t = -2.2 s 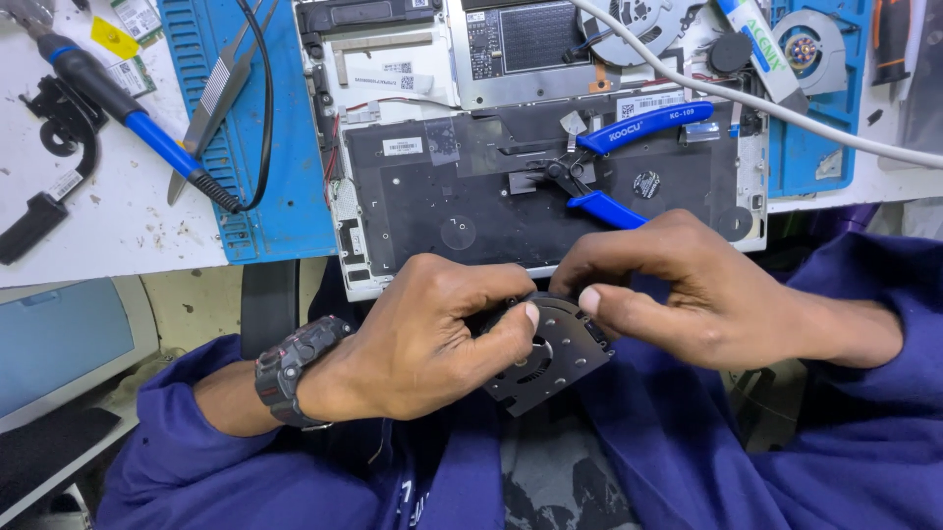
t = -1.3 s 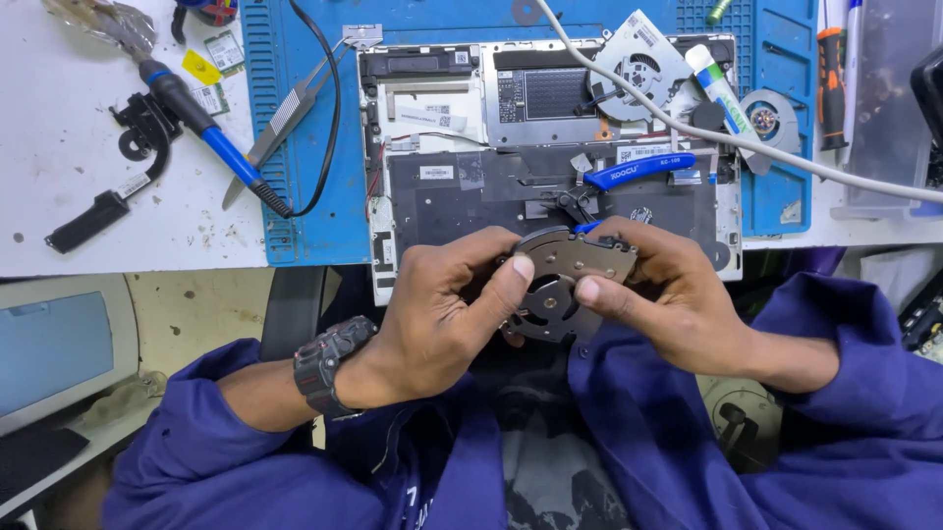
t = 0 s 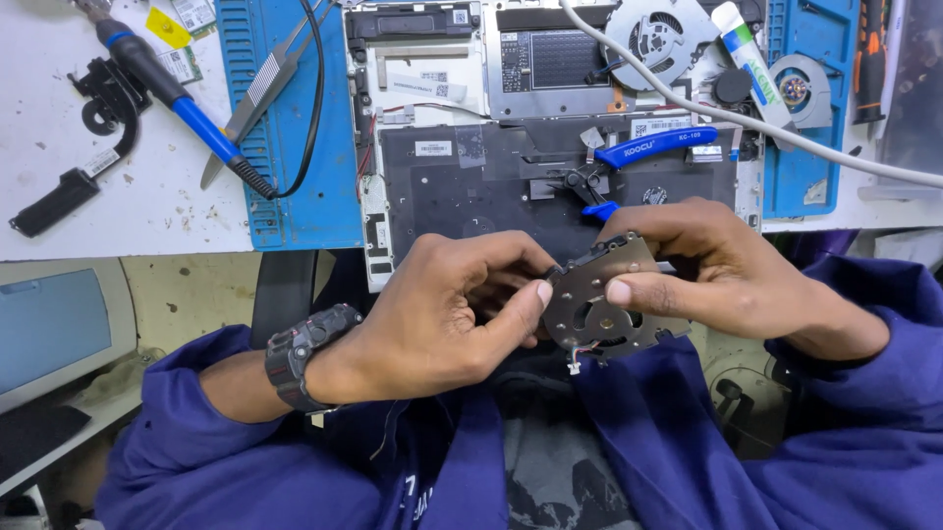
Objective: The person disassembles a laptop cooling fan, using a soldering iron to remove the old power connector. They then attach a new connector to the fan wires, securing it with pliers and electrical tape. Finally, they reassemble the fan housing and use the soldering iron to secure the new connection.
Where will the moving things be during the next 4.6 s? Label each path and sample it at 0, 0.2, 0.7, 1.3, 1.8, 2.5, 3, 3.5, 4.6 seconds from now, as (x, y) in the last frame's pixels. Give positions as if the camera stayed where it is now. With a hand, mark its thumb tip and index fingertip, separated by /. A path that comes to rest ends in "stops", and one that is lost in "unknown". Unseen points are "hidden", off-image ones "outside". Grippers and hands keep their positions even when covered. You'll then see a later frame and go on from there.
black and metal laptop cooling fan: (609, 302) (601, 292) (589, 290) (589, 258) (577, 268) (572, 270) (584, 285) (572, 284) (562, 281)
left hand: (551, 293)/(555, 301) (546, 284)/(558, 289) (540, 275)/(548, 243) (590, 321)/(584, 235) (600, 332)/(641, 258) (586, 325)/(640, 262) (591, 333)/(628, 233) (559, 277)/(569, 235) (544, 269)/(549, 249)
right hand: (608, 291)/(603, 292) (608, 282)/(596, 271) (607, 276)/(599, 269) (611, 244)/(616, 226) (607, 259)/(598, 231) (609, 275)/(608, 279) (615, 272)/(632, 284) (607, 278)/(604, 285) (590, 275)/(589, 241)

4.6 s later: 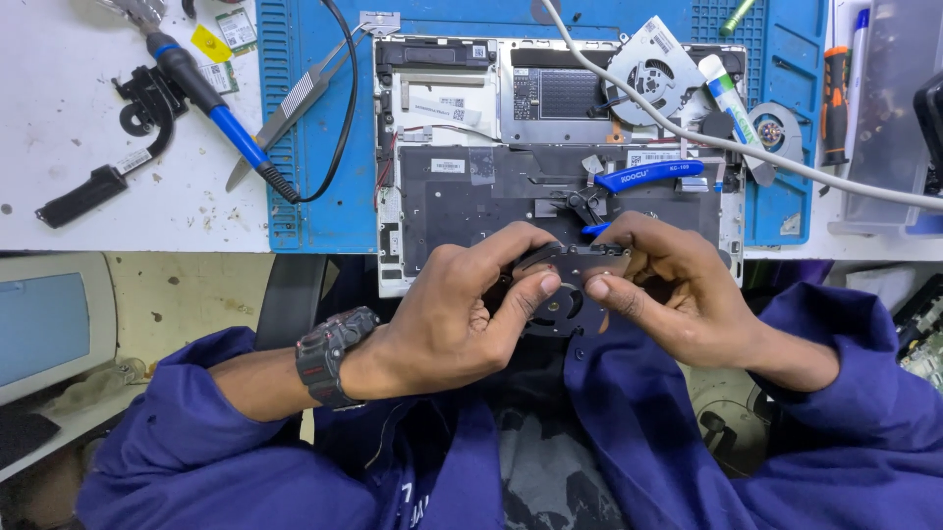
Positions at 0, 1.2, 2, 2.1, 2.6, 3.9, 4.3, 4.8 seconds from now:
black and metal laptop cooling fan: (567, 291) (515, 342) (518, 338) (515, 336) (515, 331) (500, 260) stops
blue and black soldering iron: (203, 97) (195, 87) (149, 22) outside outside (723, 236) (689, 236) (684, 222)
left hand: (553, 278)/(557, 261) (488, 350)/(500, 324) (491, 344)/(506, 315) (491, 341)/(504, 312) (498, 340)/(509, 302) (484, 251)/(491, 222) stops
right hand: (592, 288)/(591, 258) (250, 123)/(238, 127) (165, 35)/(90, 40) (124, 21)/outside (555, 12)/outside (703, 261)/(675, 203) (652, 247)/(637, 205) (648, 235)/(635, 190)

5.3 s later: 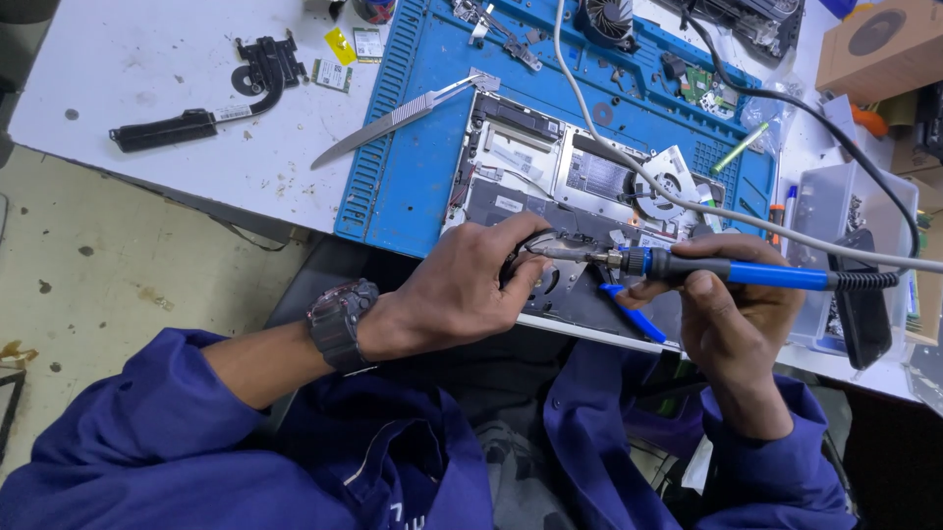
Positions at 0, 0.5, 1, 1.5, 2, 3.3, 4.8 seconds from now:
blue and black soldering iron: (715, 269) (714, 267) (717, 232) (684, 223) (674, 219) (732, 250) (690, 258)
right hand: (694, 274)/(682, 248) (694, 274)/(681, 244) (720, 229)/(685, 228) (685, 212)/(676, 219) (670, 206)/(666, 222) (739, 250)/(711, 232) (666, 265)/(662, 241)

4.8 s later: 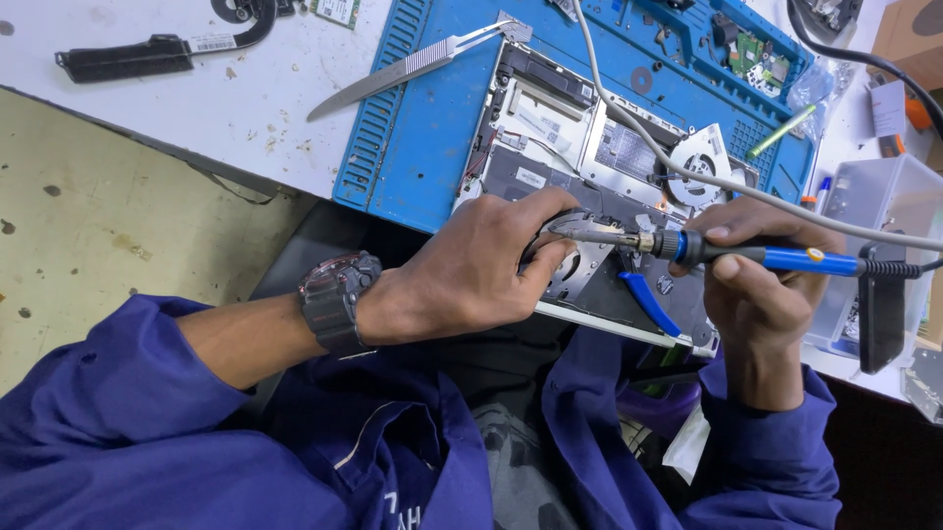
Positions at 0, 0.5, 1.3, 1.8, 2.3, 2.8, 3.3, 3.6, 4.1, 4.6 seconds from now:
blue and black soldering iron: (741, 256) (746, 256) (755, 256) (757, 265) (801, 255) (796, 268) (784, 254) (789, 250) (787, 253) (832, 260)
right hand: (712, 261)/(710, 234) (722, 258)/(715, 235) (725, 257)/(726, 235) (716, 268)/(720, 241) (762, 263)/(763, 229) (729, 272)/(753, 243) (714, 263)/(736, 231) (725, 260)/(745, 223) (723, 265)/(742, 231) (776, 261)/(785, 256)

